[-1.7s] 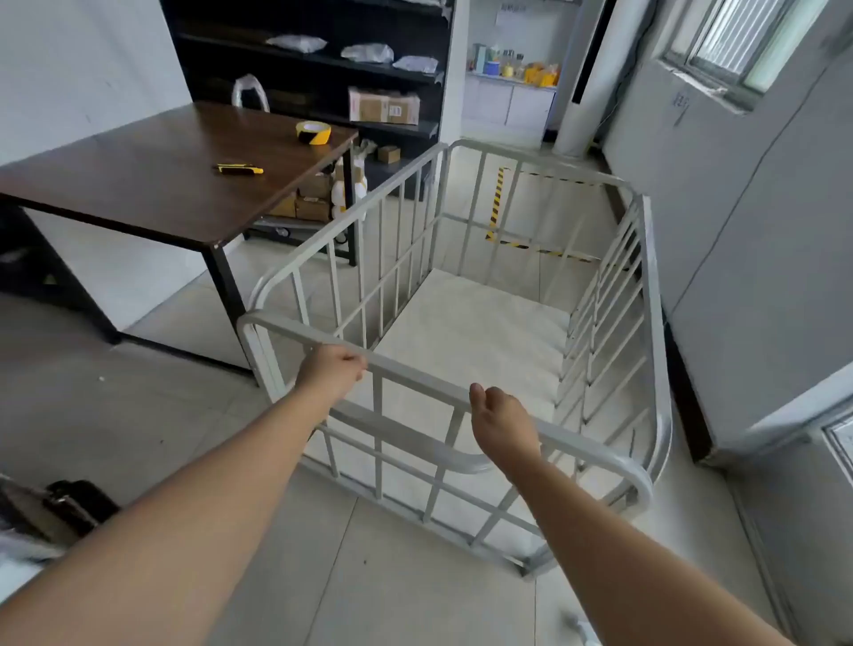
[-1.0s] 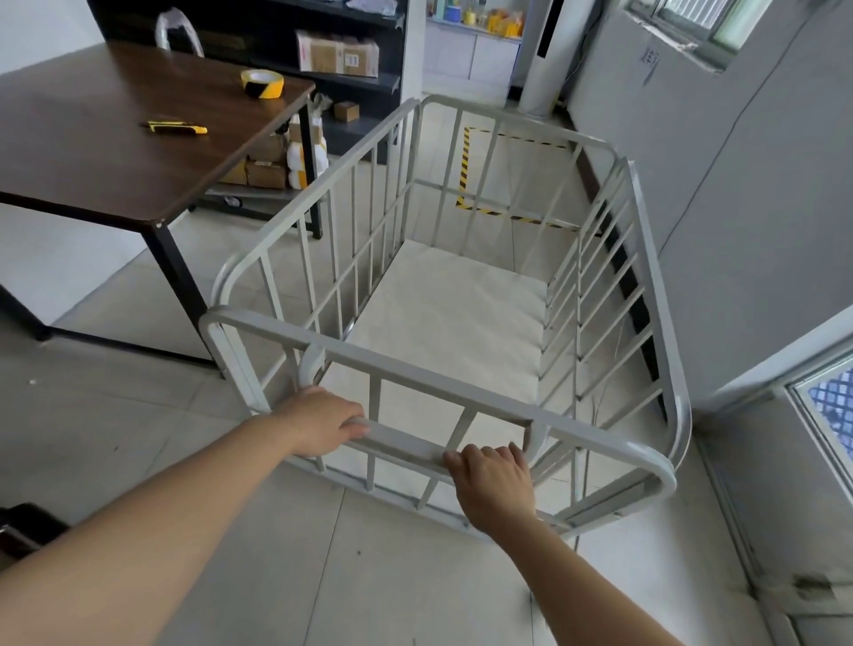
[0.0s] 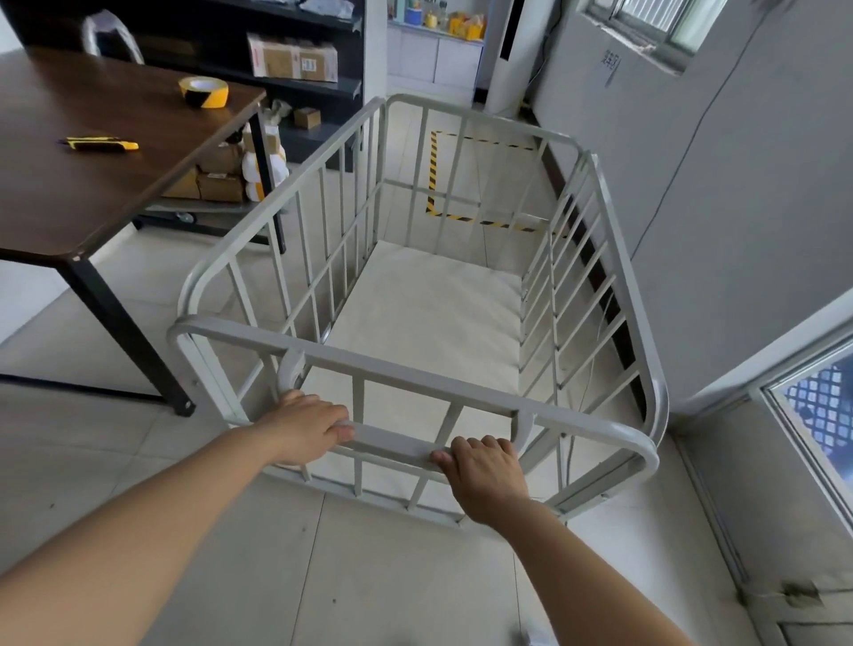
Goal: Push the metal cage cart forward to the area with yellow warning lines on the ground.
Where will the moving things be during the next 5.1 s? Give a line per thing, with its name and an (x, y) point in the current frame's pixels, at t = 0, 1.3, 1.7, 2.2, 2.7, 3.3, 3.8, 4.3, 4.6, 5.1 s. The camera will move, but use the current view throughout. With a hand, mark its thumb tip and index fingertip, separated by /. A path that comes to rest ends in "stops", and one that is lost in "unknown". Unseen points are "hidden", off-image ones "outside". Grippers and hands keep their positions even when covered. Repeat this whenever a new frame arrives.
white metal cage cart: (429, 330) (458, 232) (449, 200) (452, 173) (459, 154) (454, 128) (453, 114) (463, 101) (467, 96) (468, 83)
left hand: (355, 423)/(337, 434) (418, 294)/(406, 302) (417, 259)/(404, 265) (418, 223)/(406, 230) (420, 193)/(411, 196) (425, 167)/(416, 170) (429, 148)/(421, 153) (436, 132)/(429, 137) (442, 125)/(435, 129) (449, 114)/(441, 121)
right hand: (446, 451)/(453, 452) (473, 299)/(488, 315) (466, 259)/(480, 278) (464, 218)/(474, 239) (458, 198)/(471, 214) (459, 169)/(472, 184) (460, 152)/(472, 166) (465, 136)/(476, 148) (470, 128)/(479, 141) (475, 107)/(483, 125)

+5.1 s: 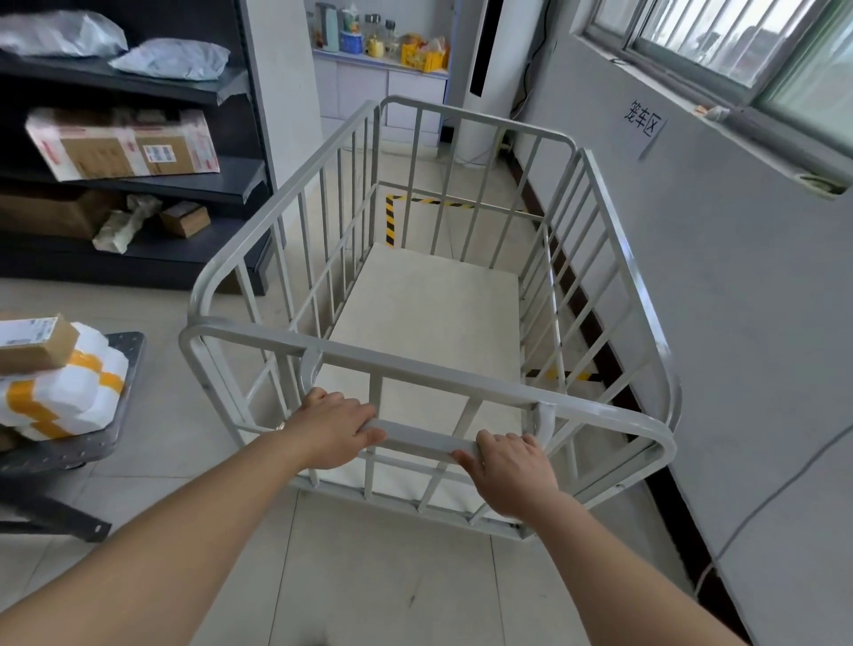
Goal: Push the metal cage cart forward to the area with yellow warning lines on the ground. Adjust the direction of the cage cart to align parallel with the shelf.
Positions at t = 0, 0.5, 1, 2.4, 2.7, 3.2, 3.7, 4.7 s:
white metal cage cart: (431, 330) (425, 265) (437, 224) (451, 152) (456, 148) (472, 144) (491, 145) (511, 137)
left hand: (383, 425)/(364, 430) (391, 337)/(377, 343) (397, 281)/(385, 284) (430, 195)/(420, 203) (434, 188)/(425, 195) (449, 181)/(439, 189) (462, 176)/(453, 183) (509, 170)/(500, 173)
right hand: (455, 447)/(480, 456) (446, 349)/(469, 365) (444, 288)/(464, 307) (466, 199)/(480, 212) (469, 190)/(482, 205) (484, 181)/(495, 197) (496, 177)/(506, 194) (520, 166)/(526, 181)

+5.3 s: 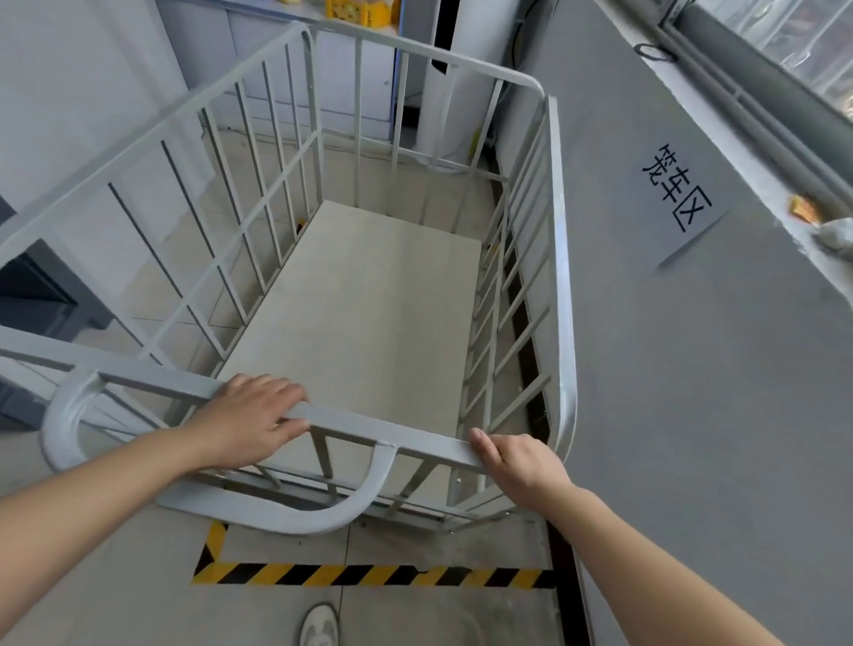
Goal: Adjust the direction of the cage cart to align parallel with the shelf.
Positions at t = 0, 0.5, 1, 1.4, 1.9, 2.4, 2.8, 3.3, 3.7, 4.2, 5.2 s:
white metal cage cart: (363, 320) (440, 351) (442, 366) (415, 352) (410, 345) (410, 341) (414, 350) (412, 346) (400, 349) (301, 341) (199, 327)
left hand: (309, 419)/(308, 404) (470, 424)/(443, 459) (408, 430)/(382, 463) (376, 439)/(344, 471) (376, 437)/(344, 469) (381, 436)/(350, 464) (374, 432)/(345, 464) (368, 430)/(347, 467) (376, 433)/(356, 450) (145, 401)/(151, 365) (124, 388)/(131, 371)
right hand: (471, 430)/(491, 472) (498, 439)/(508, 456) (516, 397)/(500, 377) (494, 409)/(481, 387) (486, 406)/(481, 387) (489, 403)/(483, 386) (495, 405)/(483, 387) (495, 401)/(484, 387) (481, 404)/(484, 389) (360, 389)/(401, 402) (189, 412)/(223, 433)

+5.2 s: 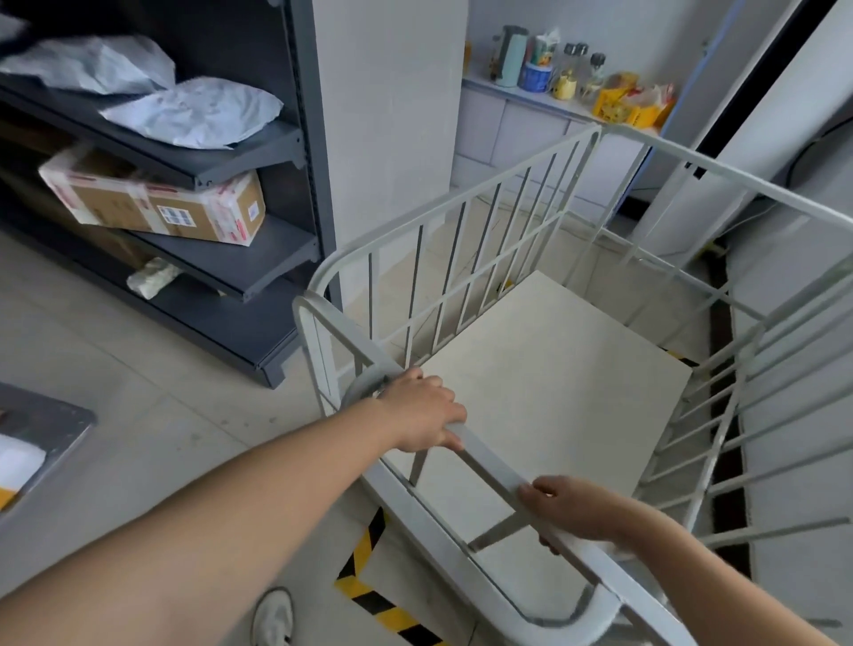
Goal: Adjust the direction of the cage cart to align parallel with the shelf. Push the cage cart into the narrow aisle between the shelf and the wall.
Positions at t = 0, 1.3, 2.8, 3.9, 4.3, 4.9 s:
white metal cage cart: (536, 406) (448, 280) (425, 250) stops
left hand: (463, 437)/(456, 417) (344, 279)/(337, 277) (339, 294)/(342, 283) (338, 296)/(343, 284) stops
right hand: (513, 485)/(529, 516) (319, 283)/(312, 308) (333, 314)/(334, 338) (335, 314)/(330, 329) stops

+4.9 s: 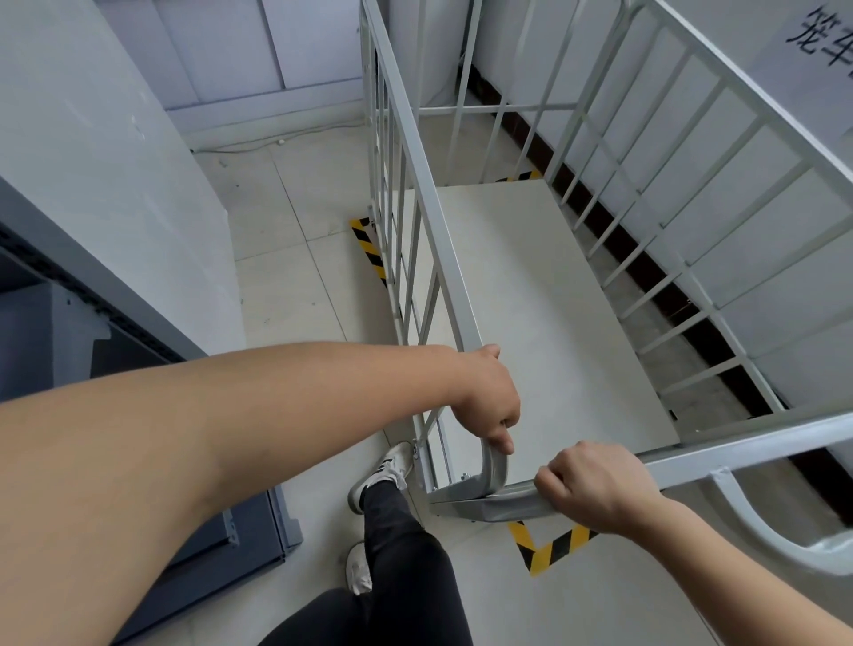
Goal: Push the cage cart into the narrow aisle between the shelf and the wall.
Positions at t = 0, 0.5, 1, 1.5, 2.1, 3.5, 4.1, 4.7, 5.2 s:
white metal cage cart: (533, 309) (536, 308) (546, 308) (558, 312) (562, 319) (558, 291) (563, 301) (559, 301) (552, 286)
left hand: (515, 443)/(480, 421) (520, 447)/(484, 425) (518, 445)/(481, 422) (517, 443)/(482, 419) (518, 442)/(484, 420) (522, 445)/(486, 424) (524, 447)/(489, 425) (522, 449)/(488, 423) (517, 446)/(474, 398)

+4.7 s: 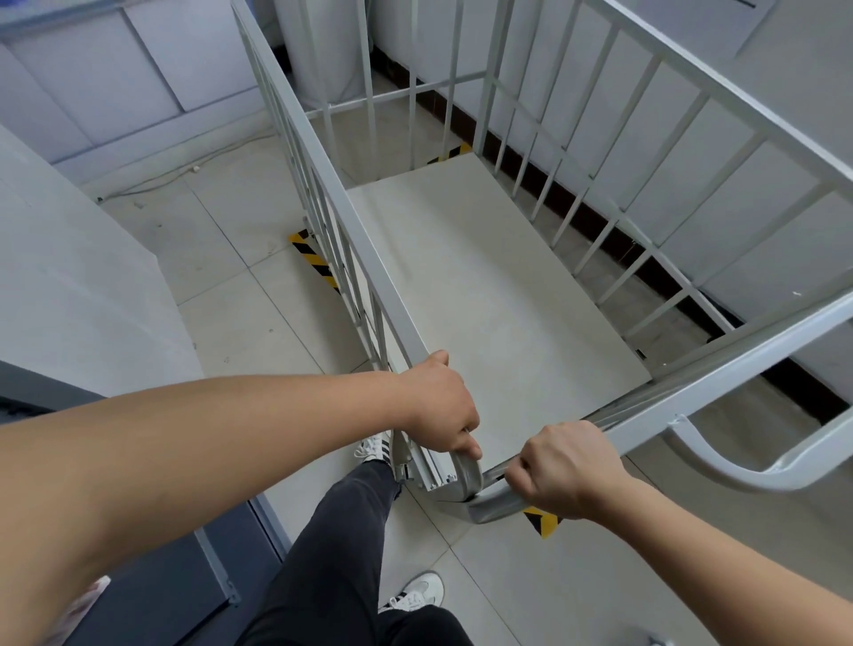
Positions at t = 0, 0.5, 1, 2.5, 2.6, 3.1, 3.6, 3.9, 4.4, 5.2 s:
white metal cage cart: (490, 290) (482, 276) (469, 269) (486, 269) (486, 269) (483, 265) (489, 267) (505, 279) (520, 296) (544, 286)
left hand: (486, 446)/(449, 427) (480, 444)/(431, 405) (480, 436)/(433, 399) (483, 429)/(433, 393) (483, 430)/(433, 392) (481, 427)/(433, 392) (484, 430)/(435, 393) (482, 433)/(430, 393) (480, 440)/(427, 391) (475, 400)/(452, 402)
right hand: (513, 453)/(556, 465) (516, 458)/(560, 465) (519, 464)/(562, 464) (512, 445)/(545, 448) (512, 445)/(545, 447) (517, 455)/(560, 458) (513, 442)/(542, 448) (510, 437)/(544, 450) (507, 434)/(554, 452) (603, 388)/(609, 400)

